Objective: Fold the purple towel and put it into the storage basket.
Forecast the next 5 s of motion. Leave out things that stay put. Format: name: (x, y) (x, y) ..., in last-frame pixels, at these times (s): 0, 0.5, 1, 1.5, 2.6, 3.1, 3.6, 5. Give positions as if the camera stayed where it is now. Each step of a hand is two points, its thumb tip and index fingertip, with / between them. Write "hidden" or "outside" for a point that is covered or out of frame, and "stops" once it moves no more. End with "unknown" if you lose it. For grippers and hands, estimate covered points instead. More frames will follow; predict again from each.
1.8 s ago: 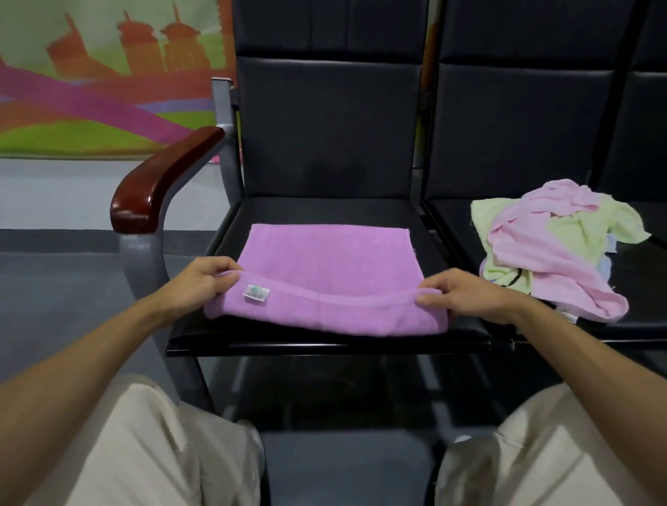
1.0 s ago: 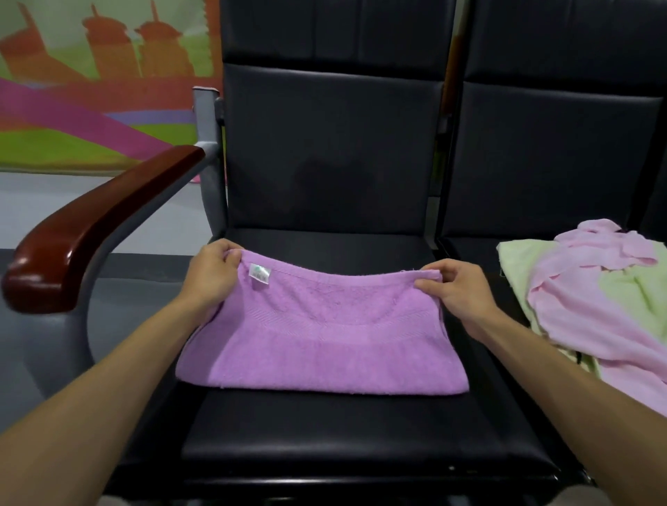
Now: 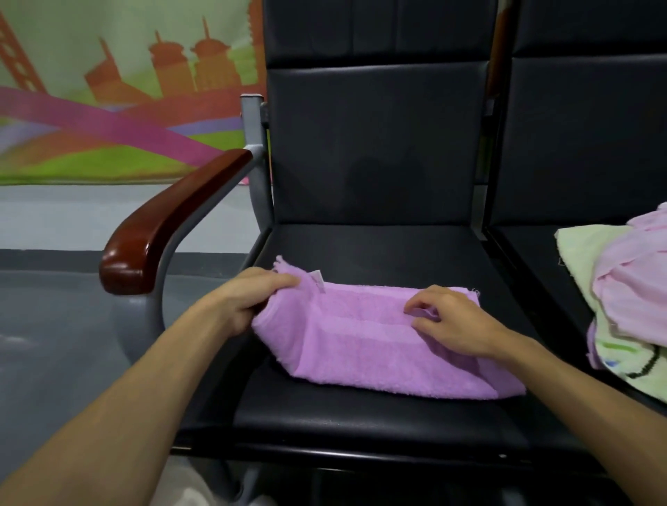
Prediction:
purple towel: (375, 339) (456, 344) (458, 346) (443, 343) (394, 351) (396, 334) (390, 325) (204, 307)
left hand: (300, 284)/(298, 294) (447, 282)/(457, 272) (451, 303)/(468, 305) (416, 333)/(422, 314) (345, 379)/(358, 341) (341, 309)/(344, 304) (350, 291)/(337, 299) (177, 217)/(134, 234)
right hand: (414, 318)/(404, 309) (514, 303)/(506, 299) (499, 306)/(494, 317) (477, 302)/(457, 288) (410, 354)/(420, 339) (456, 341)/(445, 330) (443, 314)/(441, 317) (278, 323)/(287, 304)

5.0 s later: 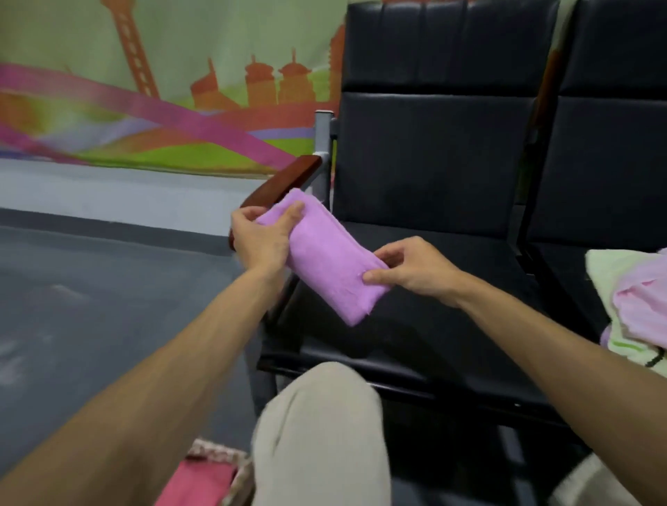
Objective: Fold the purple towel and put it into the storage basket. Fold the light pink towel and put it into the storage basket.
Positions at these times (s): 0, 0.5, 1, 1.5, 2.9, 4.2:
purple towel: (325, 257) (119, 466) outside outside hidden hidden
light pink towel: (644, 300) hidden hidden hidden outside (574, 294)
left hand: (299, 201)/(266, 210) (94, 437)/(72, 432) (133, 496)/(116, 504) (161, 441)/(166, 415) (643, 260)/(656, 263) (493, 248)/(493, 239)
right hand: (359, 280)/(363, 271) (177, 454)/(188, 450) outside/(198, 492) (231, 442)/(231, 438) outside (534, 219)/(535, 205)

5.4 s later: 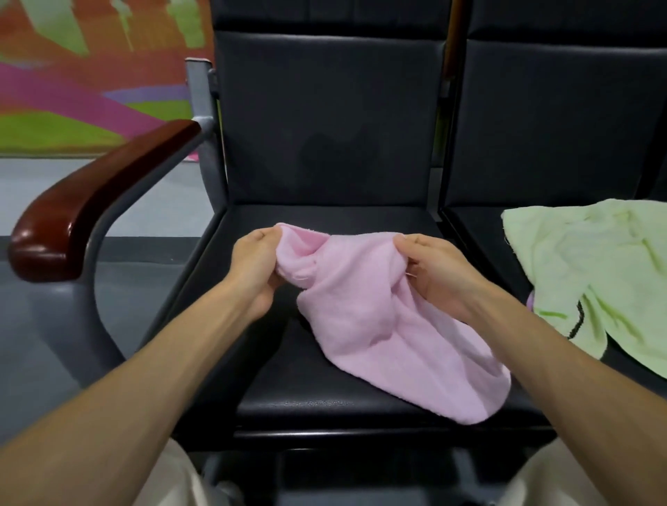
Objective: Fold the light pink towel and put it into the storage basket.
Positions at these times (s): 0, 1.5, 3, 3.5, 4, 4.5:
light pink towel: (386, 318) (327, 329) (364, 307) (337, 193) (341, 187) (327, 271)
left hand: (285, 238)/(294, 232) (234, 259)/(251, 261) (250, 289)/(270, 282) outside unknown
right hand: (392, 240)/(388, 253) (317, 272)/(338, 301) (469, 230)/(426, 242) (530, 28)/(511, 33) outside outside

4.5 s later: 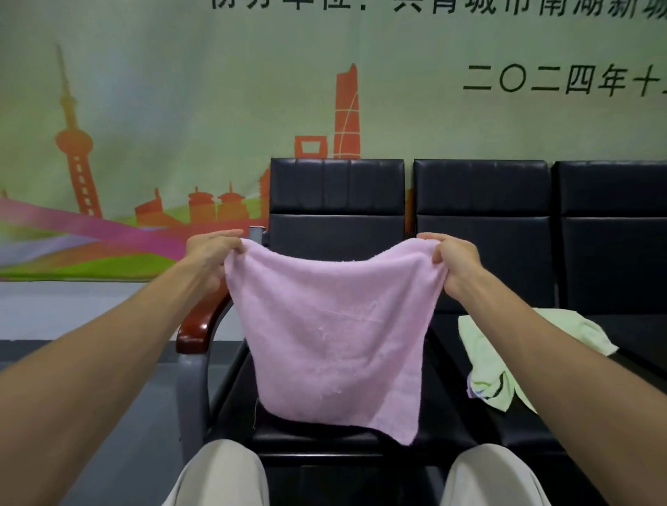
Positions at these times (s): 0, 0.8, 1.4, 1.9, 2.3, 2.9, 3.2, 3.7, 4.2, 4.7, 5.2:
light pink towel: (336, 336) (325, 317) (344, 322) (348, 340) (353, 333) (340, 372) (344, 380) (342, 383) (338, 362) stops
left hand: (244, 251)/(246, 235) (230, 216)/(224, 215) (236, 223)/(235, 245) (262, 285)/(256, 277) (243, 242)/(242, 255) (251, 261)/(251, 272) (275, 296)/(280, 303) (289, 313)/(288, 318) (301, 367)/(302, 364) (278, 394)/(286, 390) (286, 354)/(286, 358)
right hand: (432, 257)/(419, 237) (431, 230)/(438, 217) (453, 226)/(445, 245) (457, 244)/(453, 249) (453, 232)/(451, 252) (436, 251)/(436, 263) (416, 289)/(416, 298) (399, 306)/(400, 312) (378, 367)/(378, 369) (389, 404)/(385, 397) (388, 371)/(384, 370)

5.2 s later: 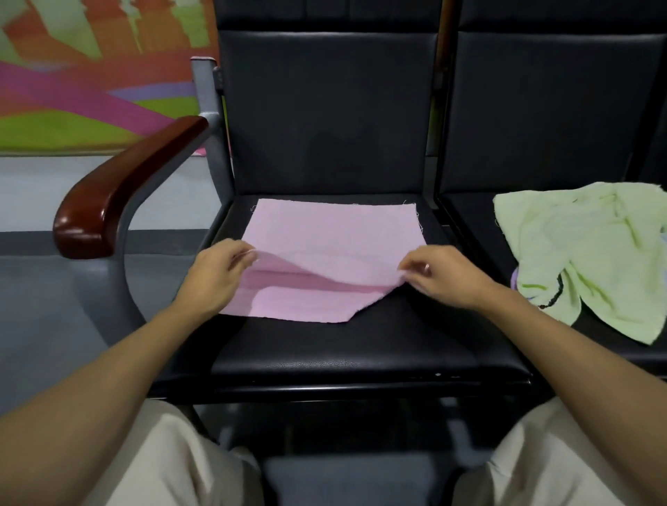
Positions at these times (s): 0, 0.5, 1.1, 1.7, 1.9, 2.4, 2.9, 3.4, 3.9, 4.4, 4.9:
light pink towel: (328, 259) (328, 256) (330, 245) (311, 249) (326, 258) (328, 265) (330, 284) (337, 270) (335, 278) (340, 268) (337, 269)
left hand: (253, 254)/(254, 258) (341, 323)/(343, 298) (327, 245)/(334, 263) (313, 244)/(301, 267) (330, 260)/(319, 283) (281, 318)/(305, 298) (291, 333)/(297, 320) (315, 317)/(315, 315) (291, 341)/(295, 332) (273, 298)/(286, 301) (261, 318)/(260, 296)
right hand: (404, 274)/(399, 272) (393, 306)/(386, 289) (338, 273)/(362, 261) (371, 255)/(359, 258) (370, 262)/(372, 266) (396, 319)/(375, 308) (386, 354)/(394, 337) (431, 315)/(432, 307) (414, 348)/(413, 327) (439, 326)/(429, 321) (428, 308)/(441, 308)

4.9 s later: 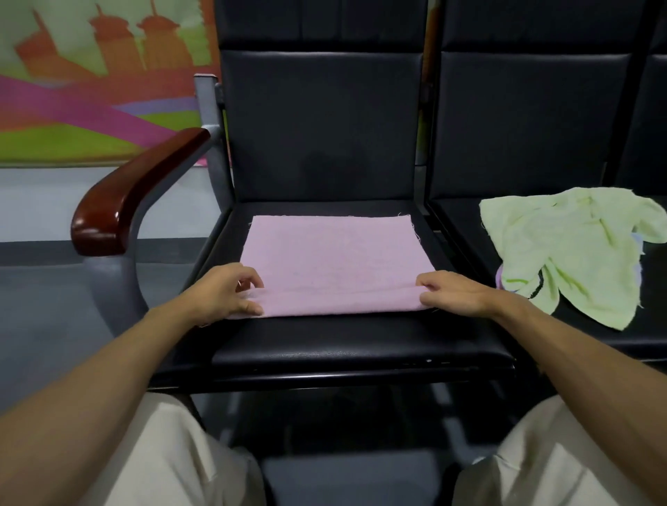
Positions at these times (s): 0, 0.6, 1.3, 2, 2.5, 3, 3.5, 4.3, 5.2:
light pink towel: (333, 266) (335, 256) (342, 291) (336, 271) (328, 283) (329, 297) (384, 289) (388, 293) (347, 275)
left hand: (262, 313)/(261, 292) (235, 251)/(242, 260) (248, 300)/(250, 300) (238, 221)/(247, 224) (255, 264)/(226, 272) (261, 273)/(255, 275) (363, 229)/(369, 231) (354, 283)/(369, 285) (308, 282)/(320, 278)
right hand: (418, 300)/(430, 300) (426, 255)/(430, 255) (441, 287)/(440, 289) (414, 223)/(409, 219) (380, 248)/(372, 247) (361, 286)/(353, 281) (453, 260)/(441, 263) (407, 286)/(404, 294) (372, 327)/(369, 291)

